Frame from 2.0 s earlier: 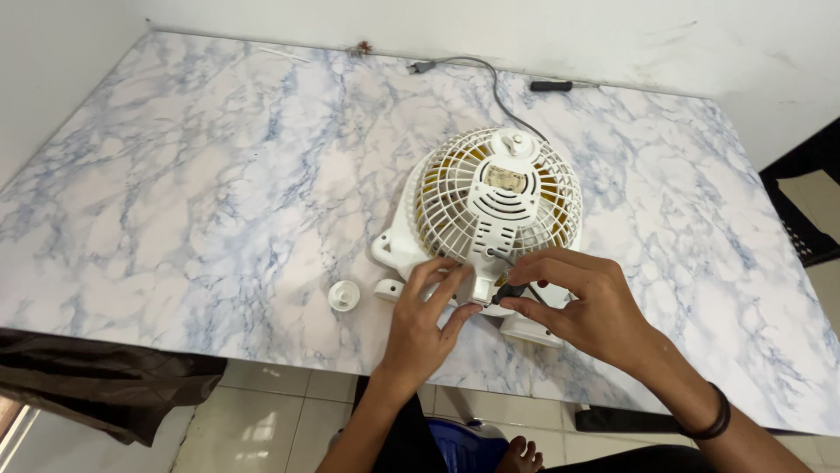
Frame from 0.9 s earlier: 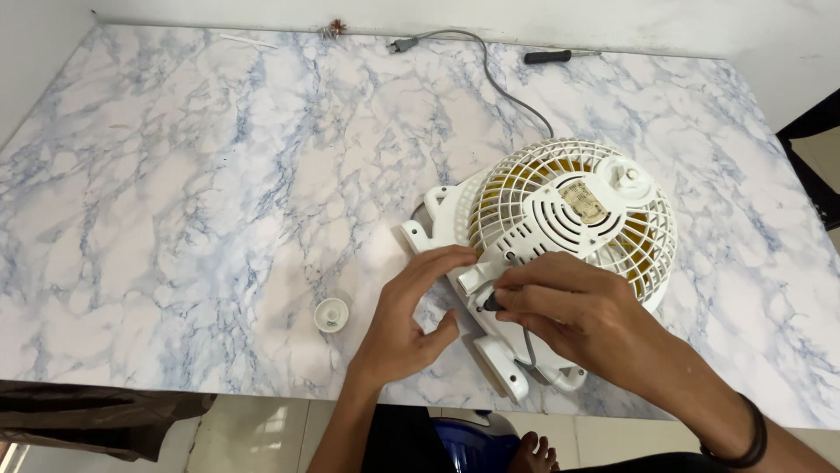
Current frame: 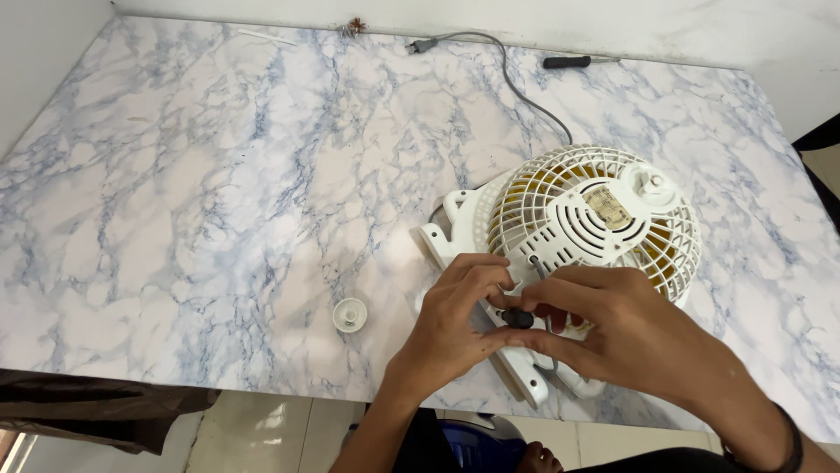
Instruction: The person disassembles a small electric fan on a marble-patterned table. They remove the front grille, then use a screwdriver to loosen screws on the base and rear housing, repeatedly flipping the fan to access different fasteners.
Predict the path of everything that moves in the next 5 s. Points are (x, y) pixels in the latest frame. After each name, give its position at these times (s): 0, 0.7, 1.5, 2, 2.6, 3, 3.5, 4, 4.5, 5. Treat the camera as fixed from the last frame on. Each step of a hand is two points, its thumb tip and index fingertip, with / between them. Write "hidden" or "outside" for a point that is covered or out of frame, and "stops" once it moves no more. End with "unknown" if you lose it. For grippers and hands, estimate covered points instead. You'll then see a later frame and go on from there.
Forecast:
black-handled screwdriver: (516, 318) (520, 309) (516, 326) (513, 330) (507, 315) (513, 315) (518, 334) (544, 338) (553, 348) (531, 340)
left hand: (528, 336)/(511, 279) (528, 324)/(506, 266) (506, 324)/(486, 291) (510, 328)/(490, 302) (512, 320)/(491, 298) (484, 315)/(492, 268) (504, 322)/(512, 276) (510, 330)/(514, 278) (506, 332)/(511, 283) (512, 330)/(516, 282)
right hand: (522, 344)/(518, 307) (536, 320)/(519, 292) (511, 343)/(488, 338) (501, 348)/(477, 320) (503, 336)/(509, 303) (522, 325)/(498, 305) (531, 350)/(515, 330) (547, 353)/(540, 322) (568, 357)/(558, 334) (549, 350)/(528, 333)

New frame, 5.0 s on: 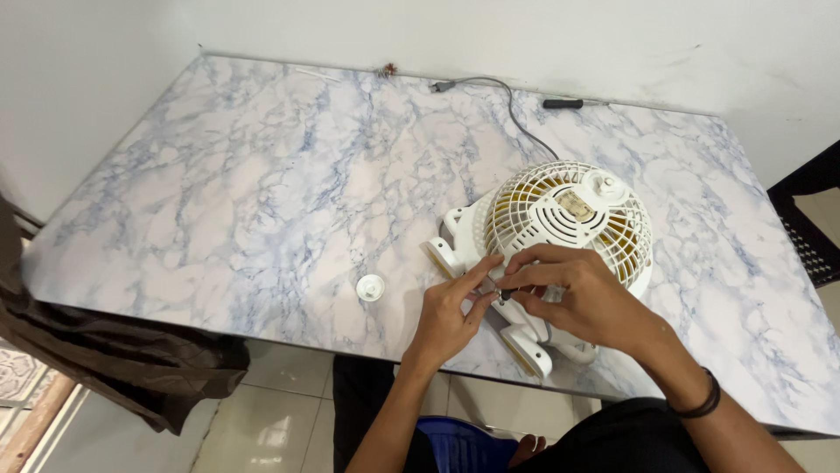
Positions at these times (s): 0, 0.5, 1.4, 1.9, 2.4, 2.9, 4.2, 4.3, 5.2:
black-handled screwdriver: (505, 293) (506, 296) (504, 289) (515, 292) (513, 294) (508, 294) (511, 295) (511, 293) (528, 285)
left hand: (496, 297)/(497, 254) (497, 297)/(498, 251) (502, 310)/(501, 266) (515, 313)/(521, 283) (519, 315)/(517, 276) (518, 315)/(509, 288) (511, 314)/(509, 279) (513, 308)/(510, 280) (518, 306)/(515, 277)
right hand: (519, 302)/(503, 287) (508, 304)/(500, 286) (521, 300)/(499, 282) (529, 300)/(506, 280) (517, 307)/(515, 283) (521, 315)/(510, 280) (517, 314)/(510, 286) (519, 310)/(511, 284) (520, 302)/(520, 281)

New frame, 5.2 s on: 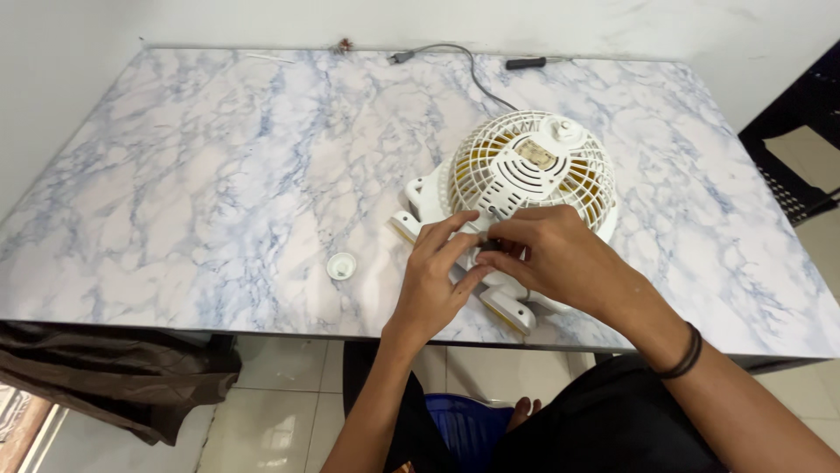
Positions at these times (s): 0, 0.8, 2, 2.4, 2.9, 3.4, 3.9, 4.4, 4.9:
white and yellow electric fan: (518, 200) (522, 202) (519, 201) (516, 202) (516, 202) (512, 204) (512, 205) (505, 210) (471, 135)
black-handled screwdriver: (492, 246) (491, 255) (492, 257) (494, 255) (492, 254) (518, 215) (591, 228) (604, 224) (617, 219)
left hand: (487, 269)/(480, 241) (492, 274)/(484, 246) (487, 275)/(490, 248) (495, 274)/(481, 249) (494, 269)/(479, 250) (425, 170)/(429, 160) (496, 157)/(468, 129) (483, 140)/(458, 138) (453, 105)/(412, 84)
right hand: (486, 264)/(484, 243) (495, 273)/(486, 245) (495, 273)/(486, 239) (493, 268)/(486, 244) (487, 273)/(488, 244) (539, 216)/(535, 176) (581, 201)/(566, 181) (594, 192)/(572, 182) (609, 179)/(584, 177)

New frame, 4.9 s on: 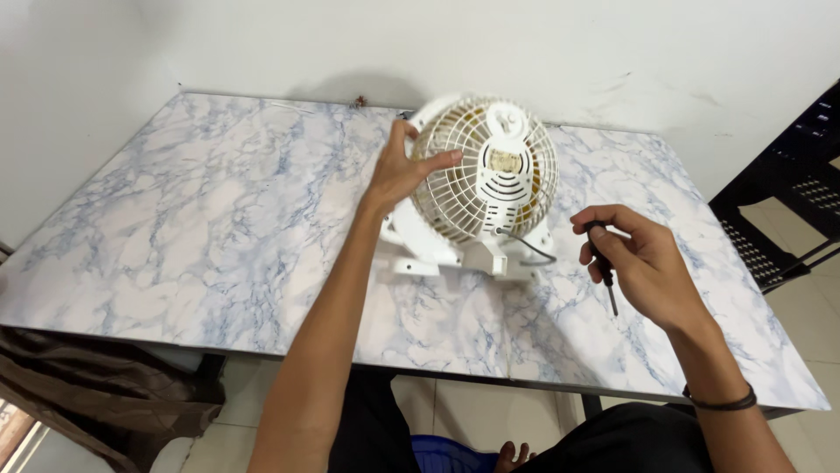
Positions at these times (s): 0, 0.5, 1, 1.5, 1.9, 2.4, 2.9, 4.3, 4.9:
white and yellow electric fan: (475, 184) (504, 181) (499, 190) (479, 152) (475, 147) (533, 164) (549, 182) (547, 197) (537, 202)
black-handled screwdriver: (604, 265) (627, 245) (641, 230) (635, 229) (582, 239) (629, 208) (634, 235) hidden (613, 205)
left hand: (459, 157)/(423, 137) (501, 253)/(506, 180) (491, 258)/(496, 215) (483, 227)/(477, 166) (487, 219)/(448, 153) (528, 220)/(472, 172) (535, 242)/(473, 173) (397, 246)/(406, 243) (324, 293)/(324, 286)
right hand: (596, 229)/(574, 227) (623, 213)/(604, 203) (623, 212)/(625, 197) (612, 215)/(614, 200) (540, 248)/(567, 195) (563, 214)/(613, 145) (572, 230)/(630, 164) (587, 241)/(651, 174) (528, 230)/(543, 202)

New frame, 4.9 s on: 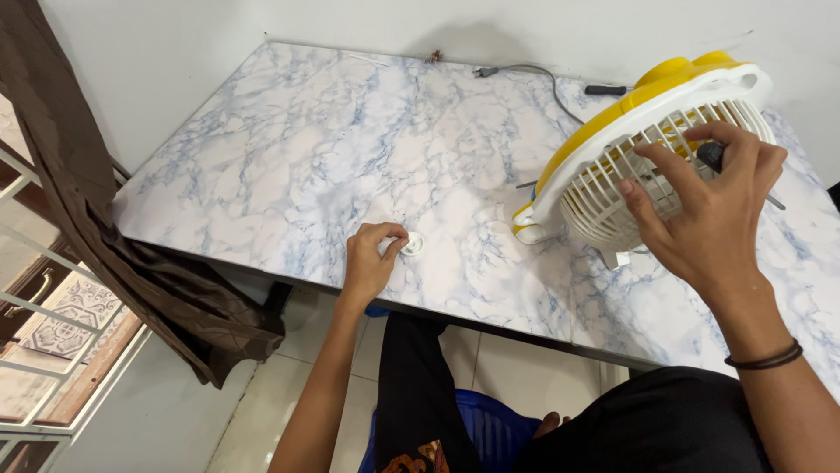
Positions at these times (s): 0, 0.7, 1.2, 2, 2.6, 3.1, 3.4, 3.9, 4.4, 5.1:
white and yellow electric fan: (643, 158) (651, 161) (646, 176) (645, 169) (599, 209) (585, 226) (581, 223) (572, 224) stops
black-handled screwdriver: (728, 167) (732, 165) (814, 169) (757, 196) (719, 203) (690, 211) (756, 174) (606, 252) (580, 278) (580, 279)
left hand: (405, 240)/(405, 234) (400, 242)/(400, 236) (557, 254)/(518, 192) (555, 220)/(539, 181) (514, 245)/(514, 230) (513, 244)/(514, 240) (507, 235)/(502, 238) (533, 269)/(537, 251) (556, 300)/(562, 283) (554, 302)/(562, 287)
right hand: (625, 190)/(646, 161) (633, 187)/(652, 162) (735, 171)/(750, 150) (791, 156)/(737, 173) (678, 197)/(704, 170) (664, 200)/(677, 186) (742, 178)/(738, 154) (598, 262)/(600, 235) (571, 298)/(568, 277) (571, 298)/(572, 272)

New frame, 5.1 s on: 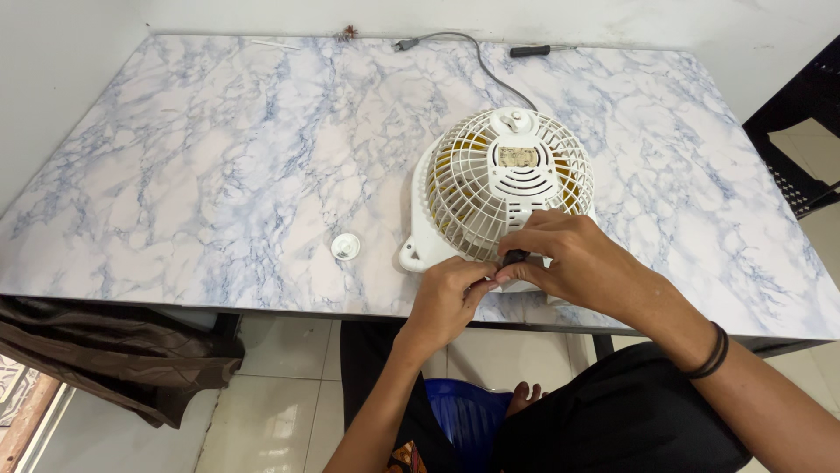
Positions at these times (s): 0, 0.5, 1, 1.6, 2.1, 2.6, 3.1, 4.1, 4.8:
black-handled screwdriver: (512, 260) (512, 262) (508, 265) (498, 270) (495, 268) (501, 266) (496, 276) (502, 272) (510, 272)
right hand: (505, 282)/(503, 254) (501, 273)/(506, 245) (503, 270)/(519, 253) (518, 271)/(508, 252) (510, 274)/(494, 250) (505, 270)/(512, 249) (518, 271)/(489, 262) stops

